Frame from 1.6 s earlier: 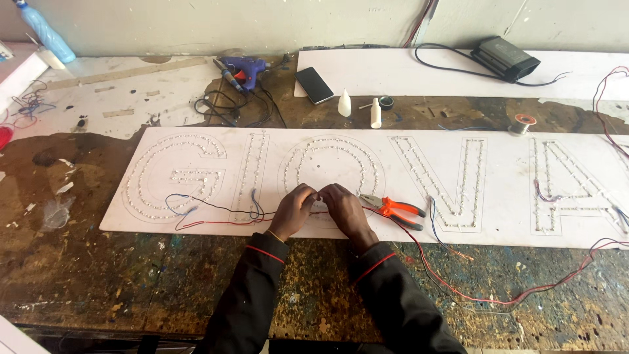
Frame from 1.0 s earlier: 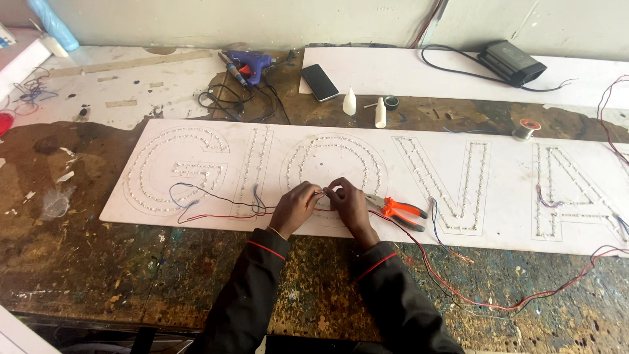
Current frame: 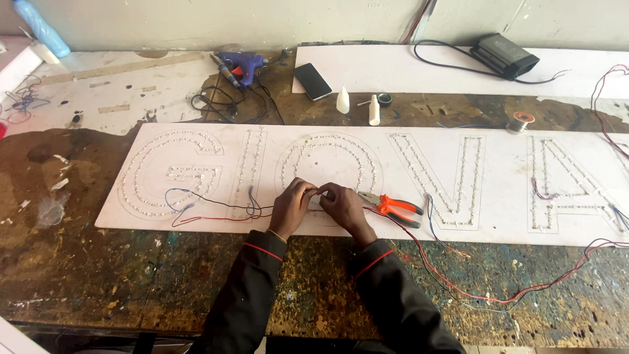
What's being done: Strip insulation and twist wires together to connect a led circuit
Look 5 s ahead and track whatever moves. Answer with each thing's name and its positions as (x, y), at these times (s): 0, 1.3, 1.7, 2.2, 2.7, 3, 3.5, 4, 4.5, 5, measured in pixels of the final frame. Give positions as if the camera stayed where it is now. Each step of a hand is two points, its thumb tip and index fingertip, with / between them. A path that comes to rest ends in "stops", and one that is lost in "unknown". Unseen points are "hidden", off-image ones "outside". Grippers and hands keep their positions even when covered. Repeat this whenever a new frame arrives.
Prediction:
left hand: (315, 192)/(315, 190) (316, 193)/(316, 193) (315, 196)/(319, 192) (315, 194)/(317, 195) (312, 195)/(314, 200) (314, 196)/(315, 201) (312, 193)/(313, 199) (314, 195)/(314, 201) (313, 194)/(315, 193) (304, 203)/(311, 199)

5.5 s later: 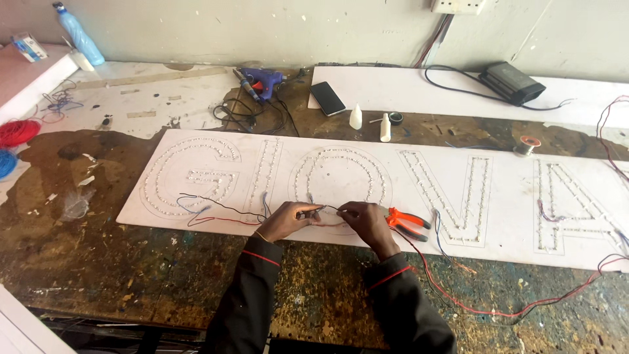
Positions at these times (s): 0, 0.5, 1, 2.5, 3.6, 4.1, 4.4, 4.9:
long red and black wire pair: (415, 248) (418, 251) (412, 251) (409, 251) (410, 251) (401, 233) (400, 240) (405, 241)
left hand: (317, 220)/(323, 205) (314, 220)/(324, 209) (313, 224)/(319, 222) (311, 231)/(314, 231) (352, 245)/(350, 238) (348, 235)/(356, 232) stops
right hand: (341, 215)/(337, 211) (336, 224)/(331, 214) (333, 232)/(330, 231) (358, 234)/(354, 232) (361, 243)/(358, 240) (398, 235)/(389, 230) (396, 243)/(390, 241) (412, 249)/(407, 240)

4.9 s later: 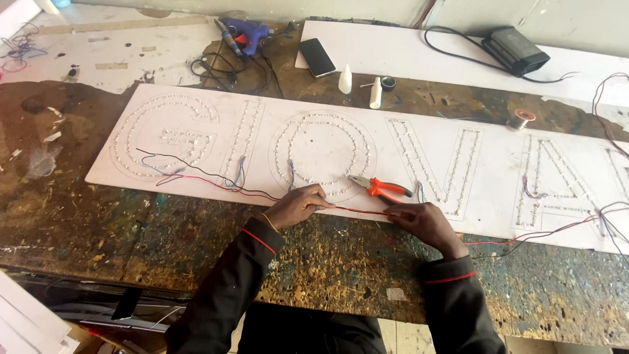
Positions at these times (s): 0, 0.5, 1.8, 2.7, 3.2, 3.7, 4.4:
long red and black wire pair: (383, 213) (395, 212) (404, 213) (404, 211) (403, 208) (402, 219) (400, 212)
left hand: (324, 206)/(333, 207) (323, 205)/(332, 207) (388, 212)/(386, 210) (388, 210)/(388, 210) (388, 225)/(387, 210) (389, 222)/(387, 207) (384, 214)/(383, 204)
right hand: (390, 222)/(386, 212) (403, 216)/(395, 211) (415, 218)/(403, 216) (409, 219)/(407, 214) (411, 211)/(407, 207) (400, 227)/(406, 207) (402, 218)/(403, 215)

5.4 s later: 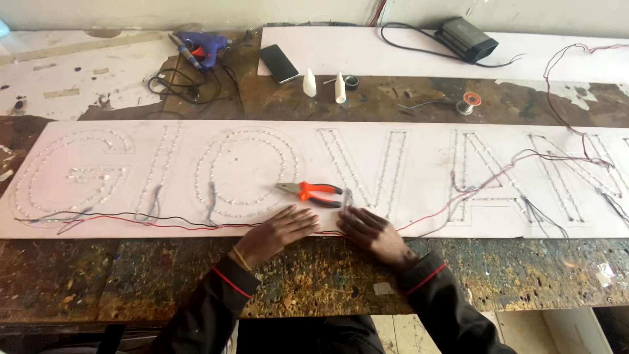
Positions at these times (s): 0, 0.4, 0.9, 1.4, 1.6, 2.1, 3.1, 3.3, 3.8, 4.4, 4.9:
orange-handled pliers: (310, 192) (310, 192) (310, 192) (310, 192) (310, 192) (310, 192) (310, 192) (310, 192) (227, 218) (324, 249) (302, 290)
long red and black wire pair: (332, 233) (295, 254) (285, 280) (289, 275) (288, 278) (295, 270) (297, 264) (294, 266) (325, 256) (287, 261) (292, 253)
white LED letter sign board: (364, 177) (311, 190) (294, 207) (298, 205) stops
left hand: (286, 238)/(317, 227) (209, 248)/(249, 238) (199, 276)/(229, 261) (255, 278)/(259, 264) (267, 279)/(267, 269) (272, 271)/(282, 270) (280, 263)/(280, 266) (282, 266)/(283, 265) (282, 259)/(280, 244) (279, 263)/(280, 263) (278, 252)/(277, 248)
right hand: (345, 234)/(337, 225) (348, 256)/(326, 225) (344, 281)/(340, 254) (340, 280)/(339, 257) (338, 279)/(340, 263) (309, 282)/(313, 272) (322, 272)/(316, 268) (313, 266)/(309, 267) (227, 244)/(231, 215) (298, 253)/(286, 258) (292, 308)/(283, 304)

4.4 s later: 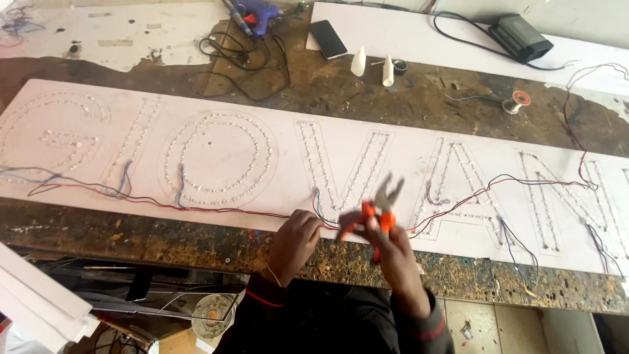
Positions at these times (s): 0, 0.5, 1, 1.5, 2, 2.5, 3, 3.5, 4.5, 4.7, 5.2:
orange-handled pliers: (375, 216) (344, 255) (338, 236) (349, 255) (339, 247) (339, 242) (339, 236) (348, 224) (356, 204) (357, 196) (365, 196)
long red and black wire pair: (330, 226) (342, 217) (341, 221) (339, 215) (343, 214) (351, 219) (343, 215) (344, 210) (349, 199) (350, 193) (349, 204)
left hand: (320, 228)/(321, 228) (326, 215)/(326, 211) (325, 221)/(329, 217) (328, 212)/(326, 211) (339, 230)/(333, 210) (331, 220)/(338, 214) (330, 218)/(329, 211) (336, 210)/(339, 206) (298, 197)/(320, 205) (302, 189)/(319, 202) (328, 204)/(328, 198)
right hand: (361, 211)/(343, 218) (337, 268)/(326, 264) (333, 241)/(339, 261) (347, 282)/(339, 270) (344, 269)/(335, 256) (344, 263)/(337, 250) (344, 242)/(328, 242) (337, 240)/(339, 239) (351, 204)/(362, 210) (355, 198)/(364, 203) (361, 203)/(373, 209)

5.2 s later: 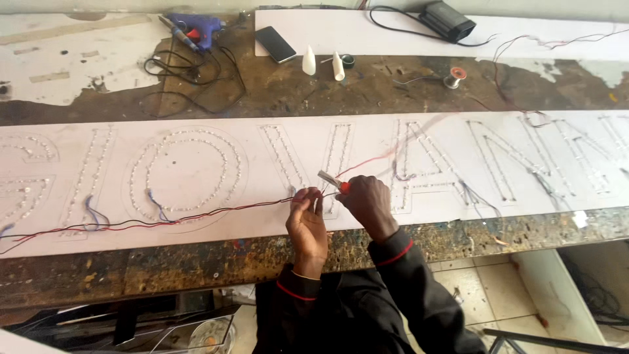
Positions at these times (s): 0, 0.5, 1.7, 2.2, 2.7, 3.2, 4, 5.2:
orange-handled pliers: (340, 186) (336, 227) (318, 200) (319, 185) (339, 182) (388, 185) stops
long red and black wire pair: (326, 195) (313, 192) (312, 192) (311, 192) (311, 189) (316, 194) (310, 212) (315, 210)
left hand: (307, 199)/(305, 193) (297, 189)/(293, 202) (264, 196)/(290, 191) (273, 192)/(289, 187) (261, 186)/(282, 183) (276, 185)/(291, 186) (287, 203)/(286, 197) (302, 222)/(305, 215)
right hand: (337, 194)/(349, 197) (336, 238)/(345, 250) (318, 205)/(327, 210) (319, 191)/(326, 193) (340, 191)/(344, 194) (347, 205)/(345, 200) (316, 212)/(320, 207) (326, 209)/(328, 205)

